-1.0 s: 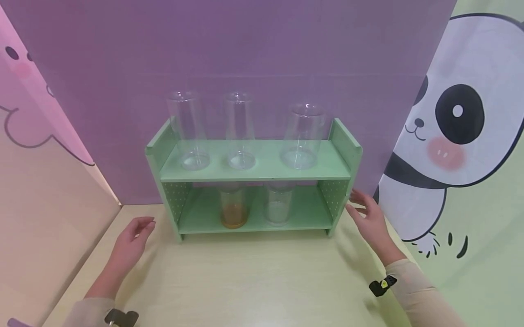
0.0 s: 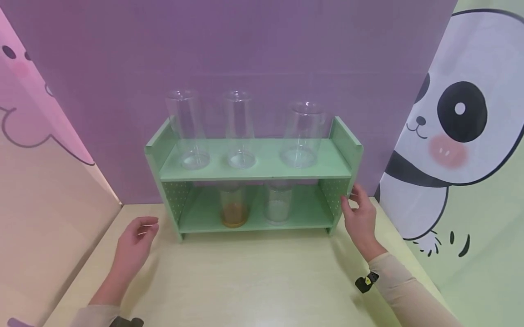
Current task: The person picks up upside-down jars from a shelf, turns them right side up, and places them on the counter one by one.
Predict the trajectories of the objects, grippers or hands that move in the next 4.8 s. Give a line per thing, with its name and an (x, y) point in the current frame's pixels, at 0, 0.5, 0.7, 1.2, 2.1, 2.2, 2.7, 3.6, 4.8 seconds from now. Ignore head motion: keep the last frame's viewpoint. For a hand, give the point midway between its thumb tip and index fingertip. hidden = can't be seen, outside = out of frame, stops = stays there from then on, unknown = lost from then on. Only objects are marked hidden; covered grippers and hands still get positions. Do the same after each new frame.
clear jar with orange-brown lid: (234, 205) (234, 205) (234, 205) (234, 205) (234, 205) (234, 205) (234, 210) (242, 224) (257, 236)
left hand: (154, 219) (193, 218) (204, 213) (217, 210) (223, 209) (224, 210) (226, 216) (233, 234) (247, 246)
right hand: (336, 188) (335, 189) (336, 189) (336, 189) (335, 189) (336, 189) (336, 189) (336, 189) (272, 216)

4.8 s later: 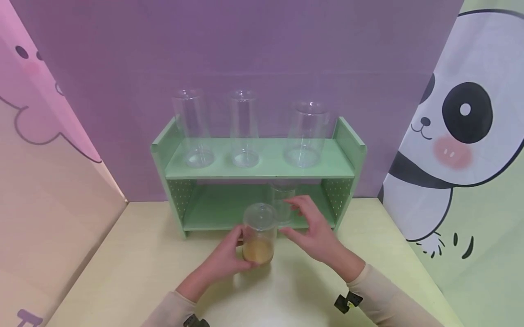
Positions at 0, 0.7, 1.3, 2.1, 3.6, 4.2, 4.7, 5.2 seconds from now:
clear jar with orange-brown lid: (260, 234) (269, 241) (270, 239) (267, 239) (260, 241) (258, 245) (253, 245) (247, 244)
left hand: (249, 244) (258, 249) (259, 250) (242, 240) (253, 221) (253, 223) (249, 224) (244, 224)
right hand: (275, 215) (259, 222) (261, 219) (282, 224) (259, 251) (276, 236) (339, 197) (342, 184)

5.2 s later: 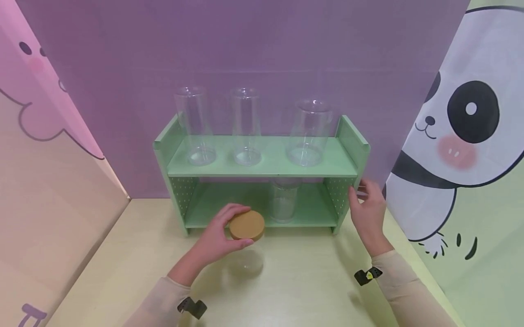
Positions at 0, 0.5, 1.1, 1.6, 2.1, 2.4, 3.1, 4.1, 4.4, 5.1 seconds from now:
clear jar with orange-brown lid: (249, 243) (242, 240) (213, 235) (195, 234) stops
left hand: (246, 223) (238, 220) (209, 216) (192, 214) (187, 216) (187, 217) (188, 219) (173, 206) (164, 194) (167, 179)

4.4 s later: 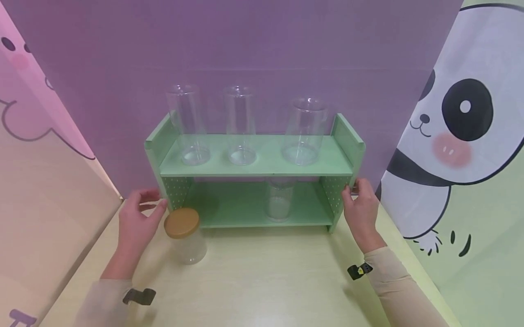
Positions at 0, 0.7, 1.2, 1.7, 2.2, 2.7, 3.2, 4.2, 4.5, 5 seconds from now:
clear jar with translucent lid: (280, 198) (280, 198) (280, 198) (280, 198) (280, 198) (281, 198) (281, 198) (277, 221) (275, 227) (273, 231)
left hand: (157, 195) (160, 179) (160, 180) (160, 181) (161, 181) (160, 180) (160, 181) (160, 181) (160, 180) (166, 186)
right hand: (339, 185) (340, 185) (340, 185) (340, 188) (290, 205) (276, 202) (273, 199) (272, 223) (270, 230) (269, 234)

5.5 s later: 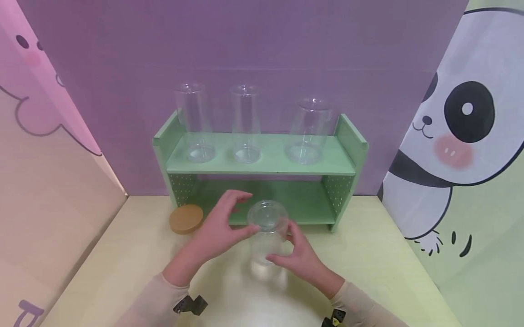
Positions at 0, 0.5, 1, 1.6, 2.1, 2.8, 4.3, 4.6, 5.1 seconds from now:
clear jar with translucent lid: (268, 233) (266, 237) (264, 232) (260, 224) (267, 229) (272, 235) (274, 240) stops
left hand: (249, 210) (265, 219) (260, 211) (244, 210) (240, 227) (253, 247) (177, 187) (156, 165) (163, 158)
right hand: (264, 234) (261, 237) (262, 240) (273, 234) (283, 220) (271, 217) (265, 221) stops

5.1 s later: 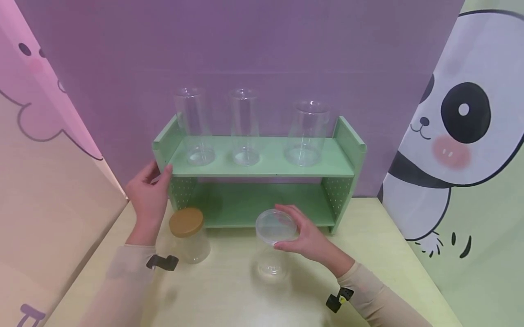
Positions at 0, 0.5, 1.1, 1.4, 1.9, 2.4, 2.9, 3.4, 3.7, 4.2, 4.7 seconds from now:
clear jar with translucent lid: (274, 243) (259, 239) (229, 236) (225, 237) stops
right hand: (267, 223) (252, 220) (221, 219) (217, 220) (215, 222) (214, 222) (217, 221) (238, 216) (260, 211) (290, 199) (305, 175)

